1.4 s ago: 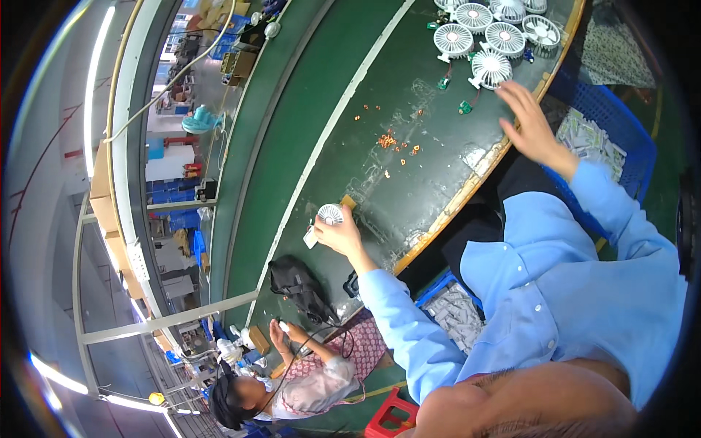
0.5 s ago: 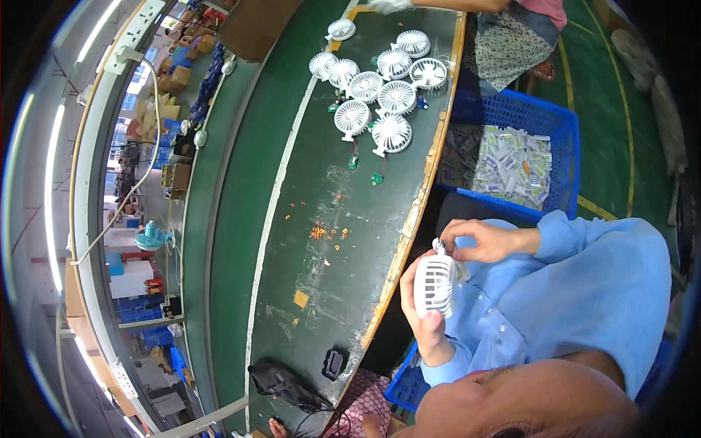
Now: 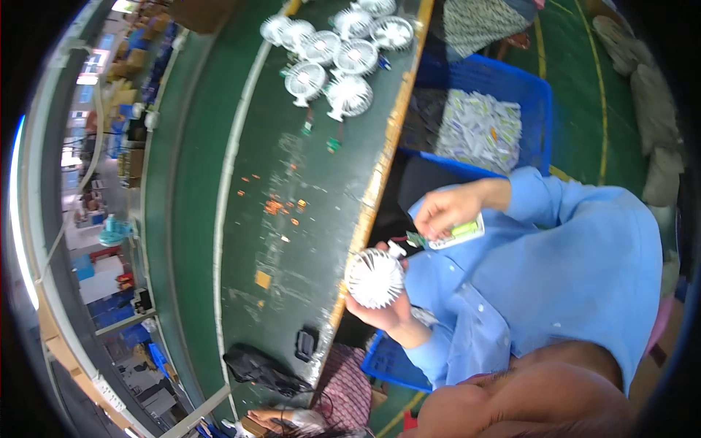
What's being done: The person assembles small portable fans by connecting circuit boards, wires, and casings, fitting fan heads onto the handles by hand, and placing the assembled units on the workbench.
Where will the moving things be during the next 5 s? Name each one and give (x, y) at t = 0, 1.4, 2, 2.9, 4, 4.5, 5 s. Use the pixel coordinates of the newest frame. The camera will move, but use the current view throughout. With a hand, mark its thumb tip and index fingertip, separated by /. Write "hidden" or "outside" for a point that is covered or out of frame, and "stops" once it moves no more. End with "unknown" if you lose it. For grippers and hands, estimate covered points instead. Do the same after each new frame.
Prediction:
white round fan head: (375, 278) (434, 242) (420, 223) (362, 101) (366, 45) (368, 47) (370, 50)
white fan handle with green battery: (458, 231) (489, 230) hidden hidden hidden hidden hidden
white round fan head: (276, 30) (276, 30) (276, 30) (276, 30) (276, 30) (262, 37) (295, 4)
left hand: (339, 295)/(356, 254) (428, 247)/(424, 243) (431, 207)/(424, 199) (329, 266)/(305, 276) (335, 266)/(315, 275) (344, 271)/(324, 281) (344, 274)/(325, 283)
right hand: (429, 241)/(435, 245) (454, 235)/(467, 241) (424, 239)/(401, 200) (371, 118)/(338, 95) (377, 50)/(356, 18) (266, 49)/(252, 33) (292, 21)/(294, 6)

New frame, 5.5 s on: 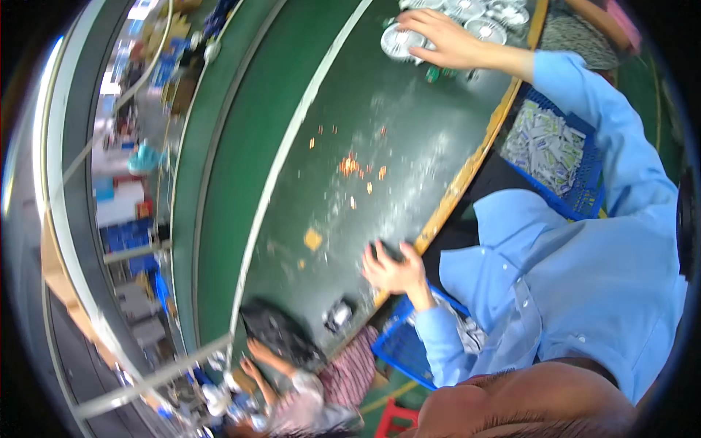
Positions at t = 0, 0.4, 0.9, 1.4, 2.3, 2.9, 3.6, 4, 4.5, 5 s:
left hand: (403, 240)/(379, 238) (421, 217)/(376, 214) (383, 186)/(340, 178) (358, 195)/(346, 196) (360, 194)/(349, 186) (357, 196)/(353, 194) (353, 198)/(347, 196) (358, 192)/(353, 193) (352, 194)/(348, 193) (349, 196)/(341, 200)
right hand: (418, 46)/(405, 25) (424, 135)/(416, 103) (421, 134)/(416, 104) (422, 133)/(417, 107) (427, 131)/(422, 107) (428, 132)/(422, 108) (427, 133)/(421, 109) (435, 127)/(428, 105) unknown

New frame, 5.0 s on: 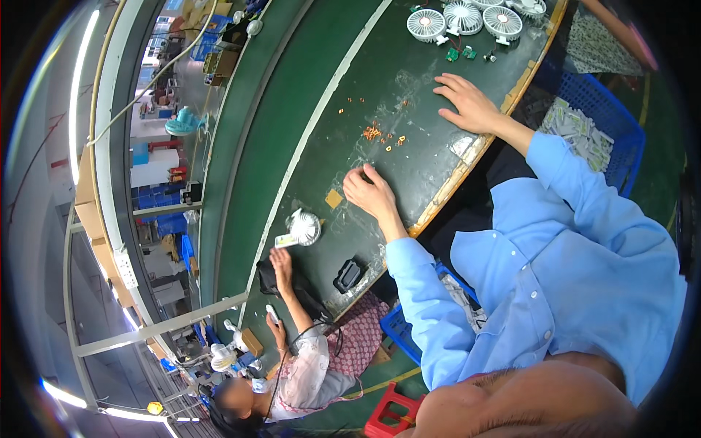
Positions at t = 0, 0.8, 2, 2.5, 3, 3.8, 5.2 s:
white round fan head: (305, 228) (290, 207) (506, 190) (521, 234) (501, 201) (478, 218) (486, 47)
white fan handle with green battery: (286, 241) (323, 200) (548, 243) (555, 246) (548, 244) (581, 187) hidden
left hand: (367, 167)/(359, 170) (305, 197)/(276, 204) (508, 230)/(502, 200) (515, 230)/(515, 223) (520, 236)/(518, 215) (474, 226)/(466, 223) (404, 193)/(385, 192)
right hand: (445, 110)/(439, 89) (442, 116)/(434, 90) (516, 227)/(521, 236) (527, 244)/(532, 241) (518, 227)/(523, 241) (560, 165)/(567, 175) (497, 78)/(482, 52)

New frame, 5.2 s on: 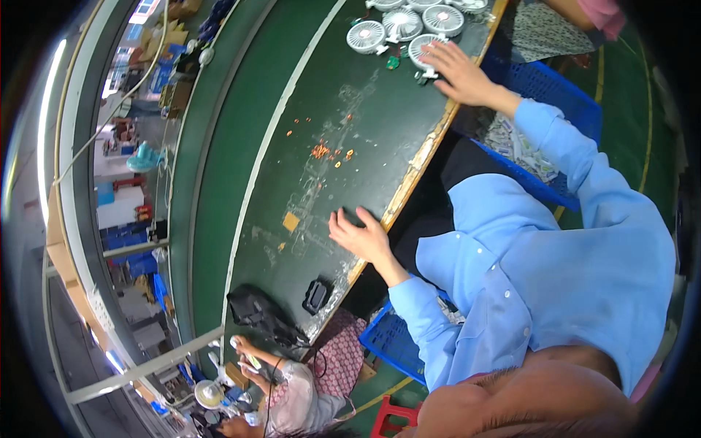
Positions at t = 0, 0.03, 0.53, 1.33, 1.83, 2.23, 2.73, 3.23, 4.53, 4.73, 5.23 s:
white round fan head: (427, 51) (432, 49) (428, 23) stops
white round fan head: hidden hidden (222, 268) (271, 236) (262, 210) (392, 170) (404, 209) (464, 189) (477, 206) (460, 200) (465, 175)
white fan handle with green battery: hidden hidden hidden hidden (356, 167) (445, 195) (470, 224) (490, 209) (505, 215) (534, 160) hidden
left hand: (360, 207)/(340, 208) (360, 206)/(341, 206) (357, 210)/(340, 211) (288, 230)/(255, 241) (265, 235)/(252, 186) (351, 221)/(357, 144) (366, 249)/(387, 185) (445, 214)/(401, 215) (453, 209)/(445, 212) (450, 213)/(440, 215) (454, 196)/(441, 195)
right hand: (442, 81)/(424, 57) (444, 75)/(427, 52) (408, 78)/(396, 51) (399, 106)/(392, 83) (395, 151)/(376, 113) (434, 197)/(435, 178) (454, 218)/(447, 222) (479, 199)/(482, 217) (502, 209)/(510, 218) (524, 152)/(529, 158) (468, 204)/(451, 160)

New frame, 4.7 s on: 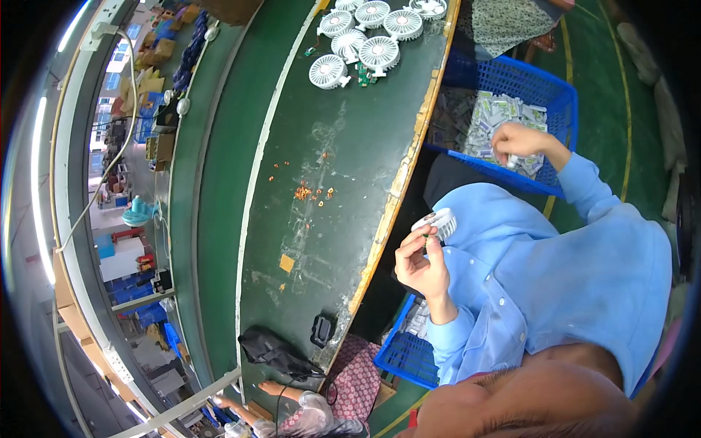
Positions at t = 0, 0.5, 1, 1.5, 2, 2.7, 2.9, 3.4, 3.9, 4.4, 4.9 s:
white round fan head: (436, 224) (436, 200) (390, 87) (397, 53) stops
white round fan head: hidden hidden (254, 388) (254, 388) (254, 388) (254, 388) (254, 388) (268, 288) (277, 265) (419, 218) (445, 224)
white fan handle with green battery: hidden hidden hidden hidden hidden hidden (253, 307) (253, 307) (286, 218) (439, 179) (458, 203)
left hand: (431, 235)/(422, 239) (431, 220)/(417, 223) (347, 248)/(331, 251) (345, 244)/(335, 247) (343, 249)/(337, 251) (344, 247)/(334, 249) (337, 244)/(323, 248) (272, 274)/(254, 299) (291, 249)/(256, 259) (433, 221)/(387, 204) (457, 213)/(438, 206)
right hand: (499, 154)/(506, 158) (449, 221)/(424, 183) (395, 102)/(375, 75) (367, 122)/(349, 101) (364, 145)/(352, 125) (364, 141)/(353, 122) (362, 140)/(351, 122) (363, 139)/(352, 123) (365, 196)/(348, 157) (440, 206)/(418, 190) (465, 226)/(449, 223)

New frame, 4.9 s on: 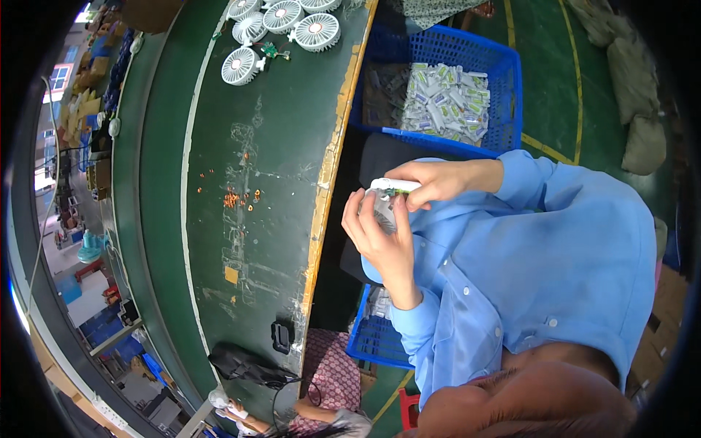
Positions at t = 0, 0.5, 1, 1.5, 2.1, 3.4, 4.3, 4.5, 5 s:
white round fan head: (382, 211) (372, 198) (362, 185) (372, 192) (361, 211) (401, 211) (306, 31) (312, 24) (312, 24)
white fan handle with green battery: (395, 186) (395, 191) (402, 183) (404, 187) (454, 148) hidden hidden hidden hidden
left hand: (397, 196)/(374, 192) (389, 196)/(380, 194) (376, 210)/(370, 210) (391, 204)/(385, 193) (359, 225)/(349, 222) (343, 234)/(332, 224) (295, 234)/(283, 237) stops
right hand: (408, 209)/(389, 208) (407, 213)/(396, 213) (402, 196)/(386, 206) (393, 206)/(398, 211) (448, 157)/(452, 159) (383, 195)/(379, 215) (309, 48)/(298, 24) (285, 65)/(271, 42) (303, 177)/(272, 150)

